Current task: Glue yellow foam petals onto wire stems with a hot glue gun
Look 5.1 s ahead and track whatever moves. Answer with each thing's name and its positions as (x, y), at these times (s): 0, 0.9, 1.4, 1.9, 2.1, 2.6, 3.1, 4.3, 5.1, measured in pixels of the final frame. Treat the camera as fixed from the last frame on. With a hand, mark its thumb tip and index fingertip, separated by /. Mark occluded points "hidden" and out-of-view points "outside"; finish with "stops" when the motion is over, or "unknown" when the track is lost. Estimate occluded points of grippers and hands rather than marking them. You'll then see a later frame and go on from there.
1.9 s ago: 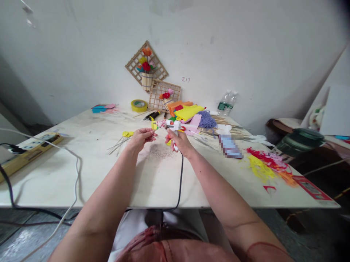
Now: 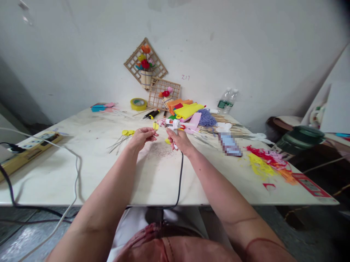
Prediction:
white hot glue gun: (172, 124) (172, 125) (172, 125) (171, 126) (171, 125) (169, 128) (157, 145) (164, 150) (164, 150)
yellow foam petal: (156, 125) (155, 125) (155, 125) (154, 125) (154, 124) (151, 122) (134, 115) (153, 119) (154, 120)
left hand: (157, 132)/(156, 132) (157, 132)/(156, 132) (157, 131)/(155, 132) (156, 131)/(154, 132) (156, 131)/(154, 131) (152, 128)/(150, 128) (138, 121)/(137, 121) (154, 126)/(153, 125) (155, 127)/(154, 127)
right hand: (167, 129)/(169, 139) (166, 129)/(169, 139) (166, 129)/(169, 139) (165, 130)/(169, 140) (166, 129)/(169, 139) (165, 132)/(166, 139) (159, 149)/(164, 145) (205, 136)/(203, 135) (204, 137)/(202, 136)

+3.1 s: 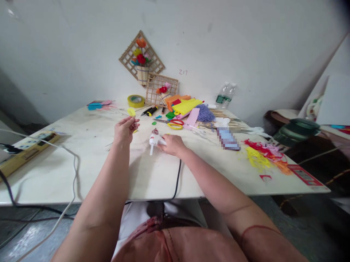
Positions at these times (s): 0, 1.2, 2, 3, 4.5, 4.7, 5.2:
white hot glue gun: (155, 140) (165, 146) stops
yellow foam petal: (131, 112) (151, 115) (152, 116) (153, 116) (168, 123) stops
thin wire stem: hidden hidden hidden (194, 128) (163, 142) stops
left hand: (136, 118)/(134, 118) (152, 123)/(151, 122) (153, 124)/(152, 123) (155, 124)/(153, 123) (169, 130)/(167, 130) stops
right hand: (158, 146)/(163, 141) (204, 132)/(202, 131) (202, 132)/(201, 131) (197, 129)/(196, 130) (173, 124)/(173, 124) stops

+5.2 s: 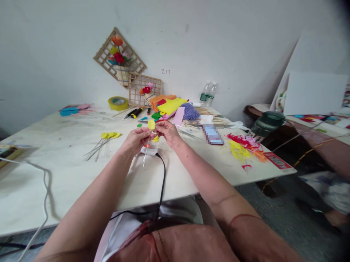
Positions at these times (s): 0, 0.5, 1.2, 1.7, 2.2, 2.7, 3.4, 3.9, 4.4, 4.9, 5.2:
white hot glue gun: (147, 151) (147, 151) (147, 151) (147, 151) (147, 151) (147, 151) (147, 151) (147, 151) (136, 148) (140, 144) (154, 122)
yellow foam petal: (151, 124) (151, 123) (141, 118) (139, 118) (135, 118) (136, 118) (138, 119) (138, 118) (131, 115) (113, 111) (114, 114)
thin wire stem: (147, 146) (148, 145) (146, 137) (144, 137) (142, 135) (144, 135) (143, 136) (142, 136) hidden hidden hidden
left hand: (152, 132)/(151, 131) (151, 130)/(150, 129) (145, 126)/(142, 125) (143, 125)/(140, 125) (140, 124)/(138, 125) (141, 125)/(141, 125) (142, 125)/(141, 125) (142, 124)/(140, 125) (133, 123)/(132, 122) (119, 119)/(117, 118) (118, 120)/(118, 119)
right hand: (155, 127)/(157, 126) (155, 125)/(158, 125) (149, 133)/(148, 136) (142, 138)/(145, 140) (145, 137)/(147, 140) (148, 138)/(149, 140) (147, 139)/(148, 141) (143, 140)/(145, 143) (140, 155)/(148, 147) (147, 149)/(150, 142) (157, 133)/(156, 129)

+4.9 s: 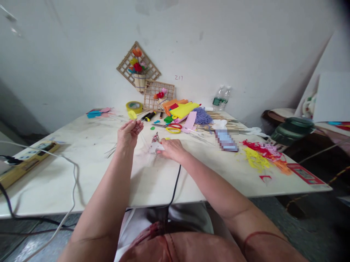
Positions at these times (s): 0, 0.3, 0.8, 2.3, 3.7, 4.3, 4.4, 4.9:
white hot glue gun: (156, 146) (171, 126) (170, 123) (171, 123) (171, 123) (170, 124) stops
yellow foam petal: (132, 115) (133, 117) (146, 121) (148, 123) stops
left hand: (137, 122)/(135, 121) (136, 123)/(136, 122) (147, 128)/(147, 127) (149, 129)/(148, 129) (150, 129)/(148, 130) stops
right hand: (160, 151)/(162, 144) (170, 136)/(169, 132) (163, 128)/(162, 135) (166, 126)/(167, 137) (166, 126)/(166, 137) (164, 127)/(165, 138) stops

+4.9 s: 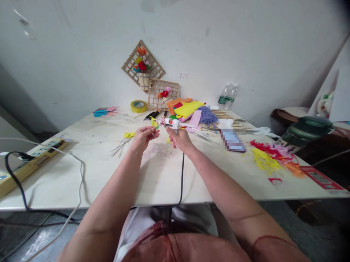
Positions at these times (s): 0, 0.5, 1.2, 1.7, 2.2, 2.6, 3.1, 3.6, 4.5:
right hand: (166, 127)/(170, 138) (165, 128)/(169, 139) (165, 128)/(165, 135) (164, 130)/(163, 135) stops

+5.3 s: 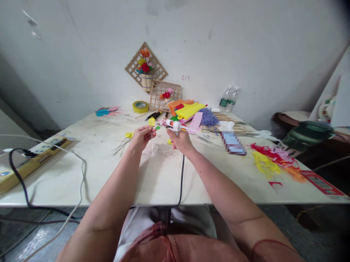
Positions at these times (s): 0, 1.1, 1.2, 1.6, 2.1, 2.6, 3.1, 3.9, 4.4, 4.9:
white hot glue gun: (173, 126) (155, 151) stops
yellow foam petal: (151, 122) (148, 116) (151, 118) (157, 121) (158, 122) (159, 122) (159, 122) (163, 125) stops
thin wire stem: (152, 139) (150, 137) (154, 138) (157, 140) (158, 140) (158, 141) (159, 141) (162, 143) stops
yellow foam petal: (170, 142) (170, 142) (170, 142) (170, 142) (171, 141) (171, 140) (171, 140) (174, 125) stops
left hand: (152, 128)/(151, 128) (150, 124)/(149, 123) (152, 125)/(152, 124) (157, 128)/(157, 127) (158, 128)/(158, 128) (159, 129)/(159, 129) (159, 128)/(159, 128) (163, 130)/(162, 131) (167, 132)/(165, 132) (167, 131)/(164, 131)
right hand: (167, 129)/(167, 135) (167, 138)/(167, 138) (174, 137)/(173, 137) (173, 140)/(172, 140) (175, 141)/(173, 140) (172, 141)/(173, 141) (176, 141)/(173, 141) (178, 127)/(174, 126) (172, 130)/(168, 125) (169, 132)/(167, 127)

